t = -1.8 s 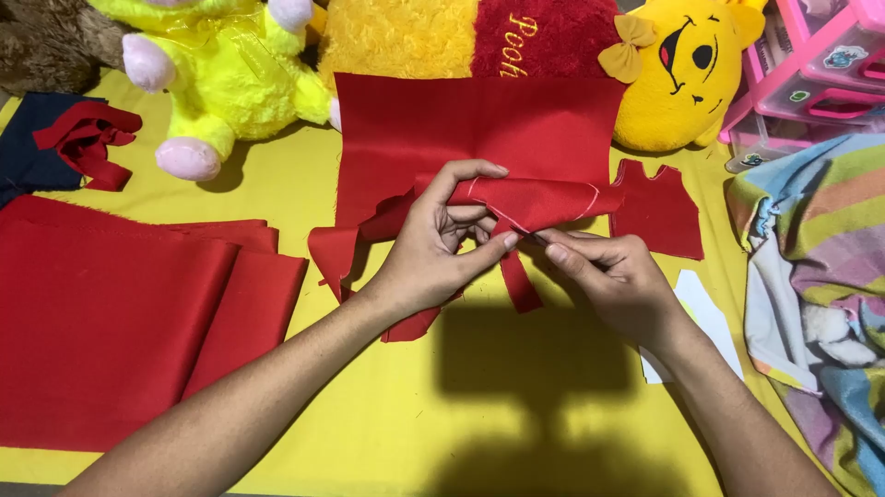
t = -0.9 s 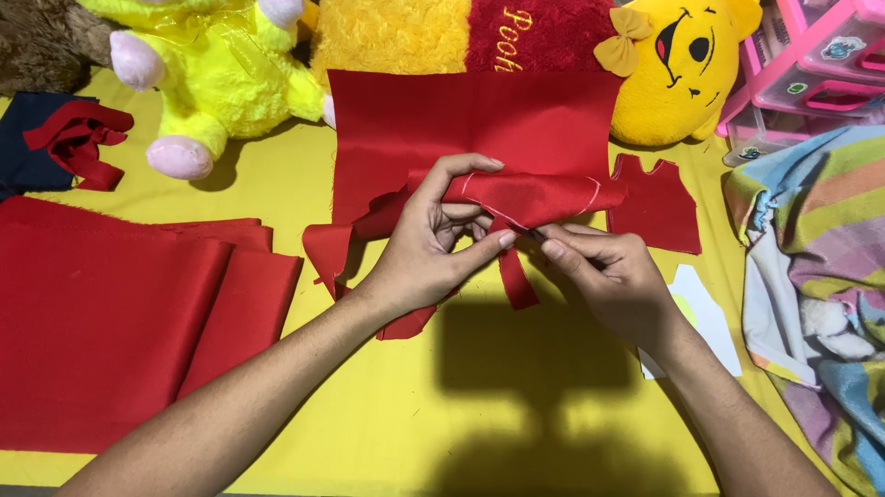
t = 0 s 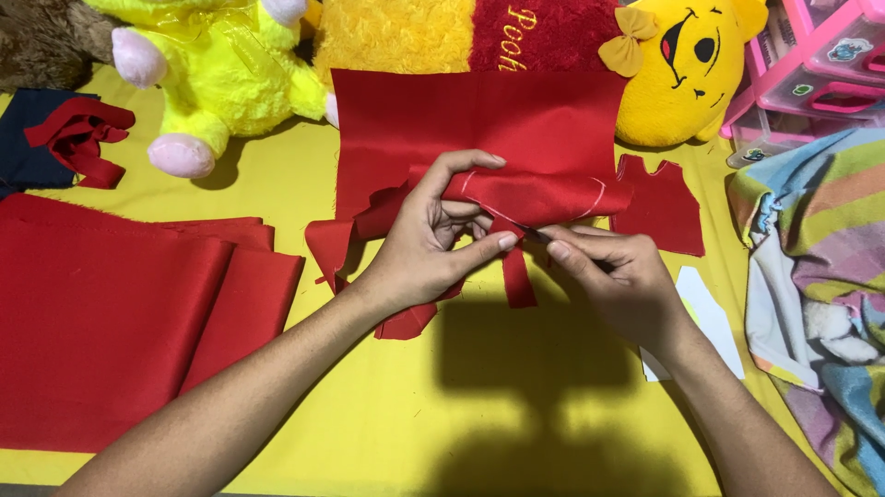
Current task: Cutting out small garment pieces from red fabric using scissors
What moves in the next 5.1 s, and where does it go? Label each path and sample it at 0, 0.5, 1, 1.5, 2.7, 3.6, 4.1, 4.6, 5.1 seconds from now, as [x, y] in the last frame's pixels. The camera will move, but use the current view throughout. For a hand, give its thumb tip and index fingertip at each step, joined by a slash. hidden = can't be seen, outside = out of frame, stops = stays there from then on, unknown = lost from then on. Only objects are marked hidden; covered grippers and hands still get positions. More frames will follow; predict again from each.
red fabric with chalk outline: [484, 144] [487, 149] [485, 153] [485, 158] [481, 165] [485, 160] [480, 166] [495, 173] [487, 164]
green thread snips: [539, 235] [538, 239] [536, 241] [534, 242] [531, 246] [549, 234] [594, 255] [591, 241] [586, 239]
left hand: [511, 248]/[497, 167] [514, 255]/[503, 172] [514, 259]/[506, 175] [518, 264]/[512, 179] [522, 275]/[526, 185] [483, 200]/[508, 180] [502, 220]/[520, 187] [506, 219]/[492, 158] [489, 196]/[460, 141]
right hand: [548, 248]/[528, 231] [544, 251]/[526, 231] [544, 248]/[524, 234] [539, 250]/[521, 234] [545, 251]/[525, 238] [556, 234]/[525, 229] [535, 257]/[553, 208] [561, 219]/[546, 212] [560, 221]/[555, 228]

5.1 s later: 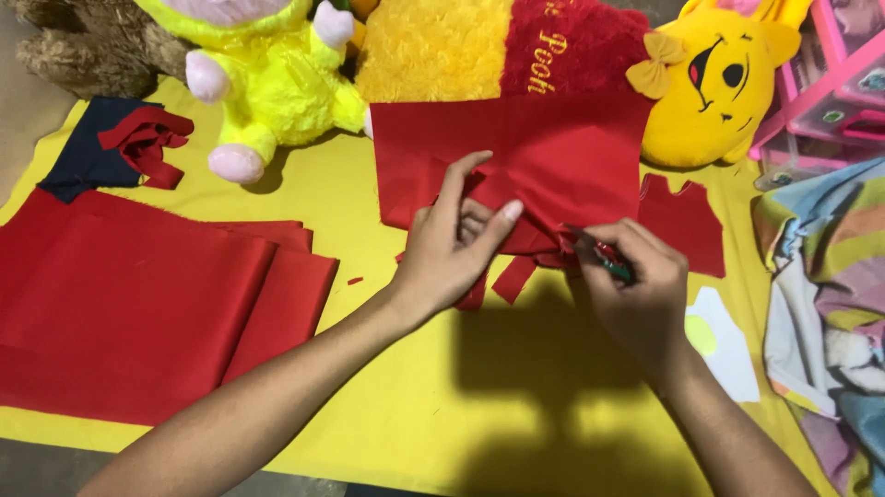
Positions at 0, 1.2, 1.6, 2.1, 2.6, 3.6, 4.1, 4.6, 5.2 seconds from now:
green thread snips: [606, 257] [604, 259] [593, 259] [600, 262] [566, 248] [573, 256] [567, 249] stops
left hand: [515, 213]/[490, 160] [514, 222]/[508, 202] [521, 225]/[507, 196] [514, 217]/[499, 197] [528, 229]/[520, 199] [533, 233]/[531, 203] stops
right hand: [582, 238]/[576, 245] [593, 244]/[592, 237] [574, 256]/[557, 246] [581, 247]/[563, 235] [572, 249]/[546, 228] [555, 257]/[544, 233] [562, 256]/[550, 235] stops

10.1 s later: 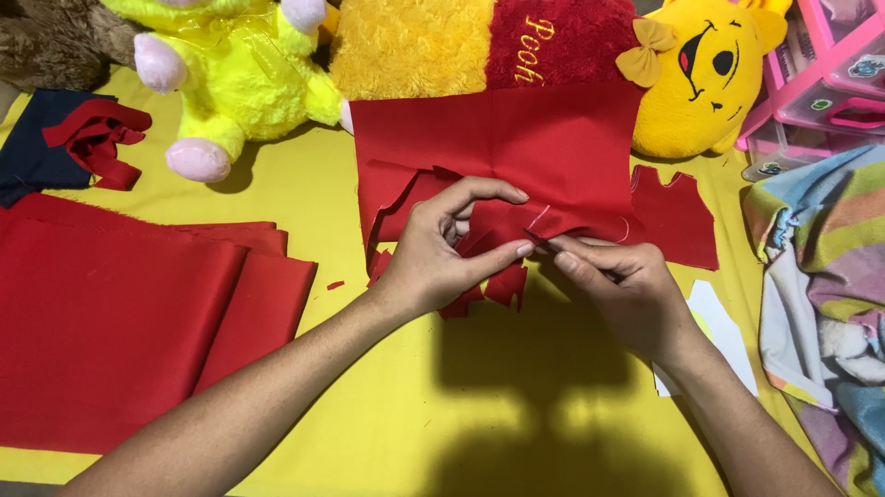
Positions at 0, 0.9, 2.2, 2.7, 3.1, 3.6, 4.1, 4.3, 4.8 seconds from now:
red fabric with chalk outline: [498, 167] [502, 177] [516, 174] [521, 176] [526, 172] [513, 175] [520, 175] [513, 178] [512, 178]
green thread snips: [550, 248] [550, 247] [708, 200] [679, 222] [540, 246] [531, 237] [538, 231] stops
left hand: [529, 233]/[520, 175] [476, 182]/[476, 157] [517, 226]/[526, 182] [507, 207]/[514, 146] [517, 222]/[519, 154] [519, 232]/[516, 161] [527, 238]/[518, 157] [526, 240]/[513, 155] [525, 238]/[506, 146]
right hand: [547, 260]/[536, 234] [562, 261]/[543, 242] [650, 216]/[669, 214] [665, 216]/[645, 219] [565, 250]/[537, 293] [543, 245]/[510, 232] [548, 246]/[523, 221] [550, 248]/[527, 223] [553, 256]/[527, 236]

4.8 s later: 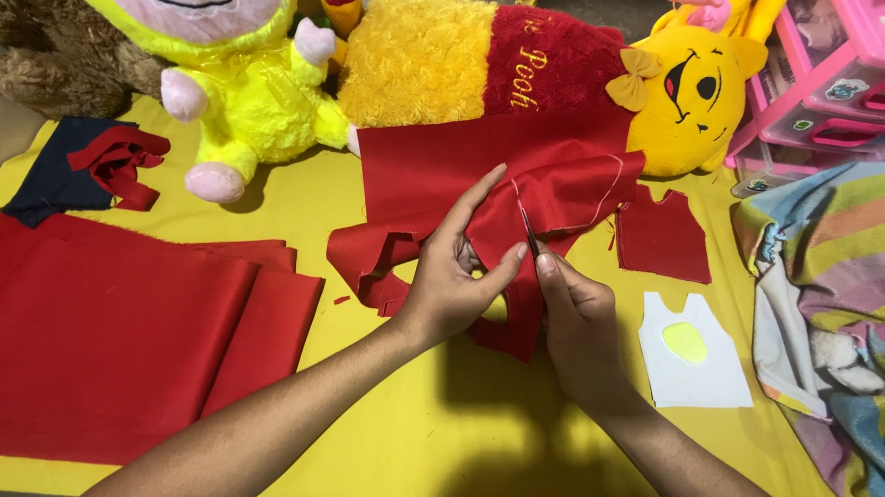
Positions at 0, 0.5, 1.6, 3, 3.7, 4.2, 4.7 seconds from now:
red fabric with chalk outline: [506, 199] [505, 204] [484, 195] [494, 196] [521, 205] [531, 204] [474, 274]
green thread snips: [534, 246] [535, 246] [546, 252] [531, 251] [560, 243] [567, 243] [554, 270]
left hand: [520, 254]/[500, 170] [522, 256]/[500, 172] [533, 276]/[518, 186] [492, 221]/[466, 161] [527, 266]/[510, 185] [521, 227]/[518, 180] [473, 205]/[473, 199]
right hand: [549, 271]/[524, 253] [543, 261]/[515, 247] [565, 265]/[536, 297] [551, 264]/[524, 308] [572, 248]/[552, 290] [580, 245]/[555, 284] [528, 281]/[529, 304]

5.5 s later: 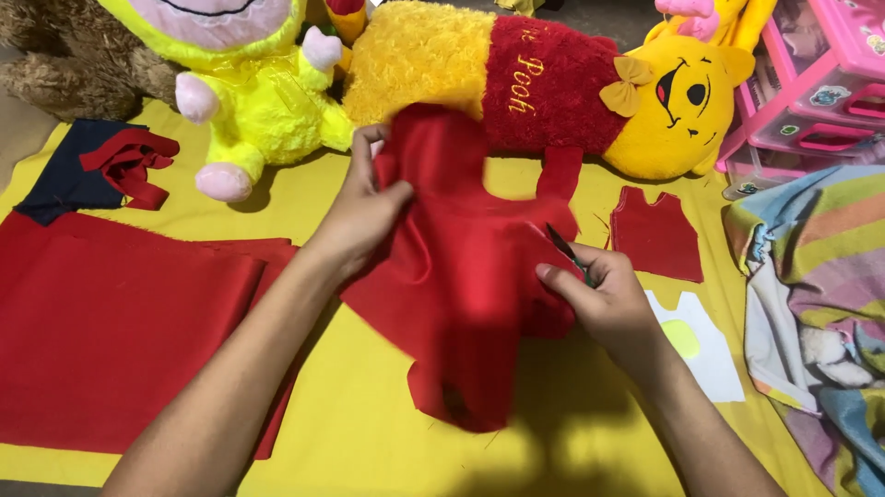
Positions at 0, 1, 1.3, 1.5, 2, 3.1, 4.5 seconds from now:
red fabric with chalk outline: [463, 262] [474, 301] [494, 322] [493, 330] [481, 315] [477, 320] [475, 320]
green thread snips: [571, 257] [563, 266] [564, 265] [565, 265] [568, 263] [567, 269] [543, 291]
left hand: [412, 196]/[403, 135] [389, 154]/[368, 119] [532, 222]/[543, 212] [531, 242]/[544, 242] [464, 228]/[467, 177] [474, 225]/[488, 228] [505, 254]/[510, 247]
right hand: [539, 273]/[533, 280] [570, 312]/[536, 283] [556, 350]/[535, 342] [557, 371]/[540, 364] [553, 296]/[547, 295] [535, 288]/[528, 274] [536, 301]/[519, 293]

